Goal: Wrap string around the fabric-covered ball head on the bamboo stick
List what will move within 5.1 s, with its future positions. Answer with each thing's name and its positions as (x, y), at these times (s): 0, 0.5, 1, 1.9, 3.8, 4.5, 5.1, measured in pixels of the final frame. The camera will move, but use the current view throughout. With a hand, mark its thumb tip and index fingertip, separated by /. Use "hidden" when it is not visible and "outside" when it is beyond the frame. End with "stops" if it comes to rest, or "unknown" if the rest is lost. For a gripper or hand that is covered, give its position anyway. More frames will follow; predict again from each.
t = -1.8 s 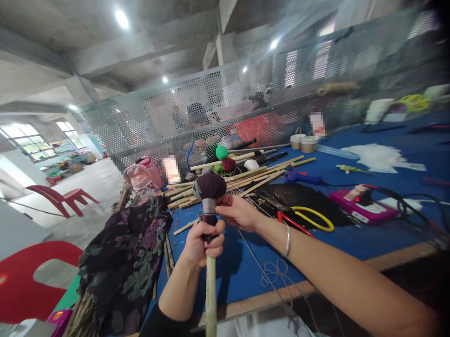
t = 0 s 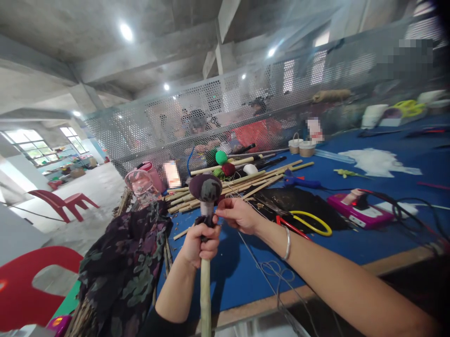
bamboo stick with fabric-covered ball head: (206, 245) (219, 236) (211, 234) (213, 243) (217, 244) (210, 241) (208, 243)
grey string: (253, 256) (254, 248) (254, 245) (249, 255) (253, 255) (253, 252) (251, 252)
left hand: (212, 232)/(212, 223) (206, 210)/(218, 205) (227, 222)/(221, 213) (214, 232)/(220, 235) (226, 206)/(224, 208) (202, 205)/(212, 226) (199, 204)/(212, 223)
right hand: (215, 211)/(221, 212) (221, 206)/(221, 206) (220, 209)/(222, 212) (222, 216)/(223, 219) (216, 211)/(219, 212) (214, 219)/(221, 222) (218, 209)/(224, 212)

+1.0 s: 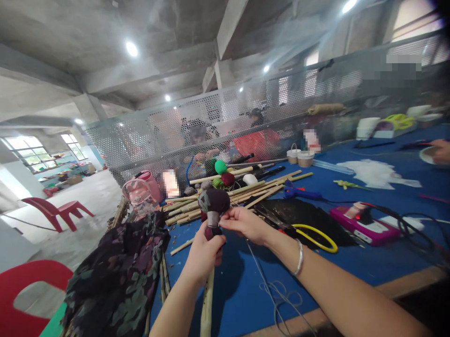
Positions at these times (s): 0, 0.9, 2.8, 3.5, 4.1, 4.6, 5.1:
bamboo stick with fabric-covered ball head: (211, 251) (213, 262) (218, 262) (210, 259) (208, 261) (209, 262) (211, 260)
grey string: (257, 264) (252, 276) (257, 276) (256, 273) (254, 272) (254, 274) (257, 275)
left hand: (227, 237)/(221, 227) (214, 249)/(220, 253) (226, 220)/(224, 222) (202, 218)/(212, 241) (198, 218)/(211, 238) (199, 227)/(213, 249) (192, 216)/(198, 214)
right hand: (220, 223)/(222, 226) (222, 231)/(223, 233) (216, 225)/(220, 226) (215, 235)/(221, 238) (219, 224)/(224, 226) (217, 231)/(213, 226) (221, 228)/(218, 222)

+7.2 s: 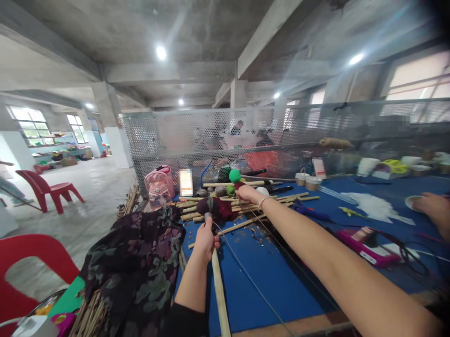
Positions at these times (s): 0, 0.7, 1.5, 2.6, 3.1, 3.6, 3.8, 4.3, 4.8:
bamboo stick with fabric-covered ball head: (214, 253) (215, 255) (235, 241) (245, 252) (240, 254) (240, 249) (241, 249) (245, 250) (250, 251)
grey string: (243, 267) (288, 203) (266, 270) (280, 273) (286, 275) (289, 270) (290, 272) (297, 272) (293, 273)
left hand: (211, 213)/(214, 224) (213, 215)/(215, 225) (248, 214)/(243, 216) (240, 222)/(250, 226) (251, 228)/(245, 231) (249, 236)/(237, 236) (248, 238)/(236, 237) (252, 242)/(241, 238) (251, 242)/(256, 234)
right hand: (232, 190)/(234, 190) (258, 102)/(251, 113) (253, 236)/(238, 217) (250, 220)/(244, 219) (246, 219)/(246, 224) (254, 218)/(255, 226) (252, 220)/(251, 226) (264, 217)/(261, 223) (255, 220)/(252, 223)

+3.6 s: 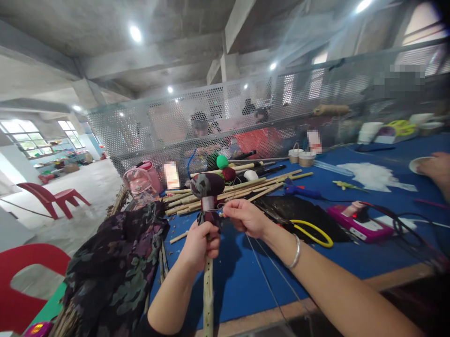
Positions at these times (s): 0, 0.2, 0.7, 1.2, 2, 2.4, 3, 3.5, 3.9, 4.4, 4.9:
bamboo stick with fabric-covered ball head: (209, 243) (210, 244) (213, 244) (214, 246) (219, 250) (221, 252) (214, 253) (219, 260) (217, 252) (209, 249) (211, 246)
grey string: (258, 262) (260, 264) (263, 265) (262, 265) (258, 265) (261, 267) (264, 269) (263, 275) (264, 267) (260, 263) (257, 260)
left hand: (218, 229)/(208, 229) (217, 231)/(206, 231) (219, 235)/(212, 231) (216, 237)/(223, 227) (224, 200)/(221, 198) (234, 218)/(228, 222) (220, 236)/(213, 237) (217, 247)/(224, 244) (210, 206)/(216, 208) (208, 211)/(212, 221) (213, 229)/(214, 225)
right hand: (223, 209)/(227, 216) (222, 211)/(224, 217) (231, 207)/(232, 214) (223, 211)/(224, 213) (217, 210)/(225, 217) (219, 210)/(224, 220) (219, 217)/(223, 221) (226, 227)/(219, 222) (221, 214)/(221, 216) (217, 212)/(223, 217) (219, 213)/(221, 212)

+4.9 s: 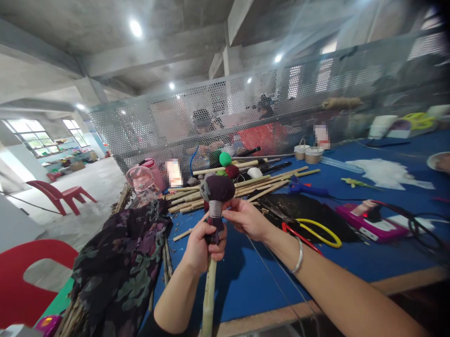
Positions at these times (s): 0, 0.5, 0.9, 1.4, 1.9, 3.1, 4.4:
bamboo stick with fabric-covered ball head: (214, 245) (221, 242) (218, 246) (208, 251) (209, 253) (213, 253) (223, 222)
grey string: (262, 260) (269, 262) (265, 264) (263, 266) (265, 268) (271, 270) (271, 272)
left hand: (216, 228)/(217, 224) (209, 208)/(220, 209) (237, 214)/(227, 206) (221, 219)/(212, 221) (215, 223)/(214, 230) (222, 227)/(214, 232) (239, 233)/(214, 208)
right hand: (222, 211)/(224, 211) (227, 208)/(226, 211) (221, 209)/(226, 216) (219, 216)/(224, 219) (220, 216)/(223, 217) (221, 218)/(226, 221) (224, 215)/(220, 215)

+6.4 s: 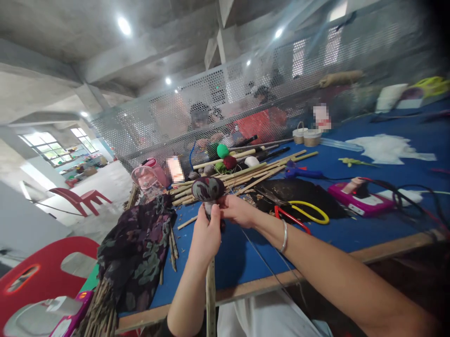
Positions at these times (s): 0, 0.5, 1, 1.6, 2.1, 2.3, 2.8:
bamboo stick with fabric-covered ball head: (210, 245) (205, 246) (210, 247) (209, 230) stops
left hand: (213, 205)/(211, 205) (217, 224)/(210, 219) (221, 235)/(215, 236) (216, 223)/(189, 207) (215, 227)/(208, 216) stops
right hand: (212, 216)/(209, 211) (212, 219)/(214, 219) (213, 222)/(211, 218) (213, 215)/(207, 213) (214, 215)/(216, 218) (216, 211)/(211, 215) (215, 217)/(211, 220)

